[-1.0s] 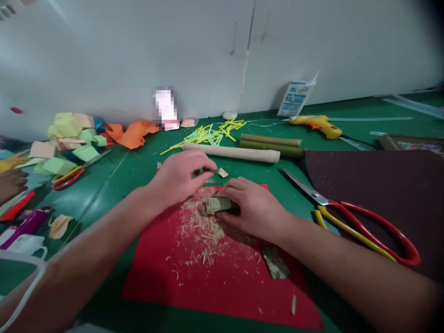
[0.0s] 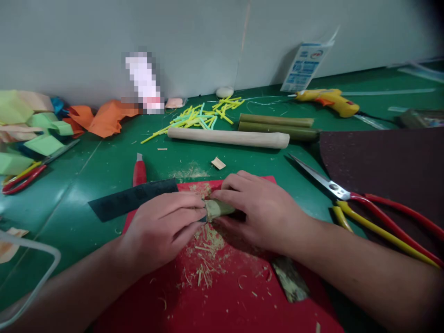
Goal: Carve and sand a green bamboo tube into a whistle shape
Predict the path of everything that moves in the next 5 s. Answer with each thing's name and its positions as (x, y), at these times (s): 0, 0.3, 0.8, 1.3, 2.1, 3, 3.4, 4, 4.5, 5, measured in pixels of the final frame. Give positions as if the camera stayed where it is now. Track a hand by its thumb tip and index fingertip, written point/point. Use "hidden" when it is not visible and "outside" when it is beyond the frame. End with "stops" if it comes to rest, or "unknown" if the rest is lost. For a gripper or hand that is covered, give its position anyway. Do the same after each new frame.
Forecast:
carved green bamboo tube: (222, 209) (222, 208) (222, 208) (222, 205) (224, 205) (224, 205) (221, 206) (221, 208) (232, 187) (251, 236)
small dark sandpaper piece: (203, 217) (201, 213) (206, 221) (204, 212) (205, 208) (202, 209) (201, 206) (195, 195) (188, 191) (185, 186)
left hand: (199, 218)/(207, 217) (201, 215)/(207, 213) (201, 216)/(210, 216) (200, 208)/(209, 207) (210, 214)/(212, 208) (205, 213)/(212, 206) (197, 204)/(208, 201) (191, 198)/(203, 188) (184, 186)/(187, 181) (179, 185)/(184, 182)
right hand: (218, 215)/(213, 203) (218, 214)/(212, 203) (217, 214)/(218, 207) (216, 211)/(218, 204) (219, 211)/(221, 203) (218, 211)/(218, 201) (218, 212)/(217, 201) (219, 215)/(219, 204) (223, 192)/(226, 189) (215, 192)/(207, 202)

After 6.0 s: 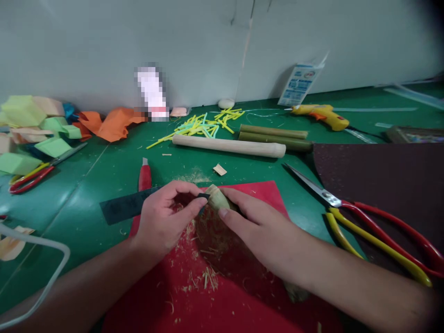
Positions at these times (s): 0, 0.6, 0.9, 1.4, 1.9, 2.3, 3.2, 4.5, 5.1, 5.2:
carved green bamboo tube: (221, 201) (218, 204) (216, 206) (221, 211) (219, 211) (221, 210) (220, 207) (221, 206) (221, 210) (219, 212)
small dark sandpaper piece: (203, 196) (204, 202) (202, 208) (202, 208) (206, 203) (207, 204) (210, 196) (211, 197) (208, 202) (203, 206)
left hand: (201, 199)/(200, 195) (204, 202)/(199, 208) (203, 208)/(196, 213) (205, 208)/(198, 214) (206, 202)/(198, 209) (207, 204)/(199, 211) (208, 201)/(200, 207) (210, 200)/(203, 207) (211, 205)/(200, 207) (209, 208)/(197, 208)
right hand: (218, 205)/(207, 202) (215, 213)/(202, 203) (215, 214)/(203, 205) (222, 219)/(218, 210) (221, 218)/(222, 220) (220, 215)/(223, 218) (220, 213)/(223, 217) (220, 212)/(224, 216) (221, 216)/(225, 218) (220, 217)/(223, 219)

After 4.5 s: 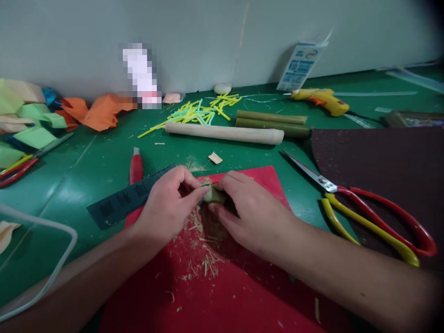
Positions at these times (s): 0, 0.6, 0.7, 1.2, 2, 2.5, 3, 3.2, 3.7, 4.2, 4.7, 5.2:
carved green bamboo tube: (216, 195) (216, 199) (214, 201) (214, 204) (212, 206) (212, 203) (214, 203) (212, 204) (211, 207) (212, 205) (215, 206) (213, 202)
small dark sandpaper piece: (205, 186) (203, 191) (197, 195) (200, 196) (202, 193) (195, 202) (201, 196) (202, 194) (200, 195) (204, 185) (201, 202) (200, 210)
left hand: (205, 190)/(198, 196) (206, 195)/(194, 197) (204, 198)/(191, 198) (205, 197)/(193, 200) (206, 194)/(195, 198) (203, 199)/(191, 203) (204, 194)/(193, 201) (207, 185)/(196, 191) (205, 186)/(193, 192) (207, 186)/(196, 192) (202, 202)/(192, 208) (204, 204)/(192, 209)
right hand: (215, 202)/(219, 205) (216, 205)/(220, 207) (215, 207)/(218, 208) (216, 208)/(215, 209) (218, 210)/(214, 209) (216, 207)/(218, 210) (218, 209)/(217, 209) (218, 209)/(215, 207) (218, 212)/(214, 207) (218, 213)/(214, 208) (215, 211)/(218, 210) (215, 208)/(219, 206)

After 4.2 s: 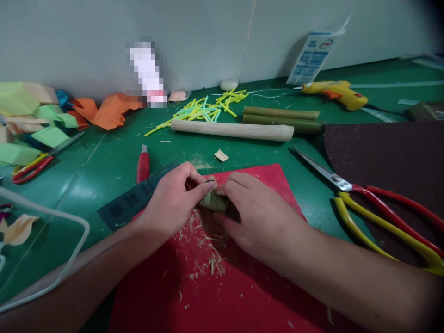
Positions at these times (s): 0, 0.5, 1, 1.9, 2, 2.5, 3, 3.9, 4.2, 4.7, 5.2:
carved green bamboo tube: (218, 202) (220, 203) (218, 199) (221, 198) (223, 199) (256, 237) (248, 229) (250, 236) (248, 235) (252, 235) (248, 229)
small dark sandpaper piece: (210, 182) (206, 199) (205, 207) (208, 198) (210, 203) (207, 199) (218, 192) (226, 192) (225, 193) (229, 189) (234, 183)
left hand: (213, 182)/(201, 189) (208, 198)/(197, 205) (209, 200)/(197, 206) (215, 190)/(204, 195) (214, 193)/(207, 197) (207, 196)/(214, 192) (213, 202)/(216, 172) (217, 207)/(224, 172) (218, 215)/(222, 173) (219, 218)/(220, 171) (223, 198)/(211, 208)
right hand: (223, 210)/(219, 205) (221, 208)/(223, 207) (221, 205)/(225, 203) (221, 206)/(221, 202) (220, 206)/(218, 202) (213, 201)/(199, 199) (213, 190)/(210, 200) (207, 194)/(205, 202) (206, 197)/(199, 200) (205, 189)/(219, 219) (210, 177)/(214, 200)

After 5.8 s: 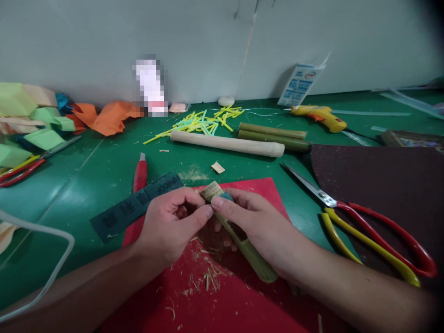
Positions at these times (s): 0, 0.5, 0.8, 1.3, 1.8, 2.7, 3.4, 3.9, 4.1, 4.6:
carved green bamboo tube: (243, 241) (247, 247) (243, 241) (239, 231) (218, 201) (220, 204) (222, 226) (220, 229) (220, 231) (222, 235)
small dark sandpaper piece: (226, 197) (228, 196) (219, 198) (191, 190) (201, 215) (206, 202) (202, 219) hidden hidden hidden
left hand: (213, 206)/(207, 218) (212, 208)/(203, 220) (210, 203)/(202, 214) (185, 194)/(175, 200) (202, 196)/(202, 192) (202, 206)/(211, 198) (205, 228)/(212, 216) (201, 225)/(215, 232) (199, 228)/(213, 238) (203, 234)/(210, 251)
right hand: (207, 196)/(216, 215) (208, 190)/(216, 221) (211, 202)/(214, 210) (216, 205)/(205, 201) (227, 208)/(219, 206) (224, 212)/(216, 206) (216, 232)/(214, 221) (216, 235)/(216, 225) (216, 238)/(218, 228) (216, 243)/(217, 231)

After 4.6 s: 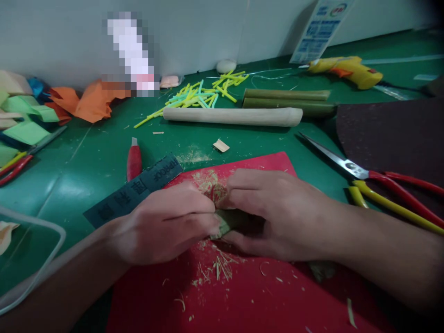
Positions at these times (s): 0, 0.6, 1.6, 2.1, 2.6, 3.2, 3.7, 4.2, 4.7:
carved green bamboo tube: (232, 221) (235, 223) (231, 212) (233, 202) (231, 200) (231, 197) (232, 192) (229, 195) (229, 196)
small dark sandpaper piece: hidden hidden (210, 223) (213, 206) (202, 203) (188, 201) (191, 195) (197, 204) (209, 205)
left hand: (209, 222)/(218, 240) (213, 217)/(209, 230) (204, 218)/(212, 219) (205, 210)/(215, 212) (203, 205)/(212, 205) (198, 200)/(212, 201) (207, 197)/(203, 191) (210, 201)/(208, 195) (211, 205)/(204, 216)
right hand: (225, 230)/(225, 217) (227, 230)/(228, 219) (227, 222)/(231, 210) (225, 213)/(232, 203) (224, 208)/(232, 201) (227, 206)/(230, 197) (231, 199)/(227, 185) (226, 206)/(221, 191) (226, 205)/(226, 198)

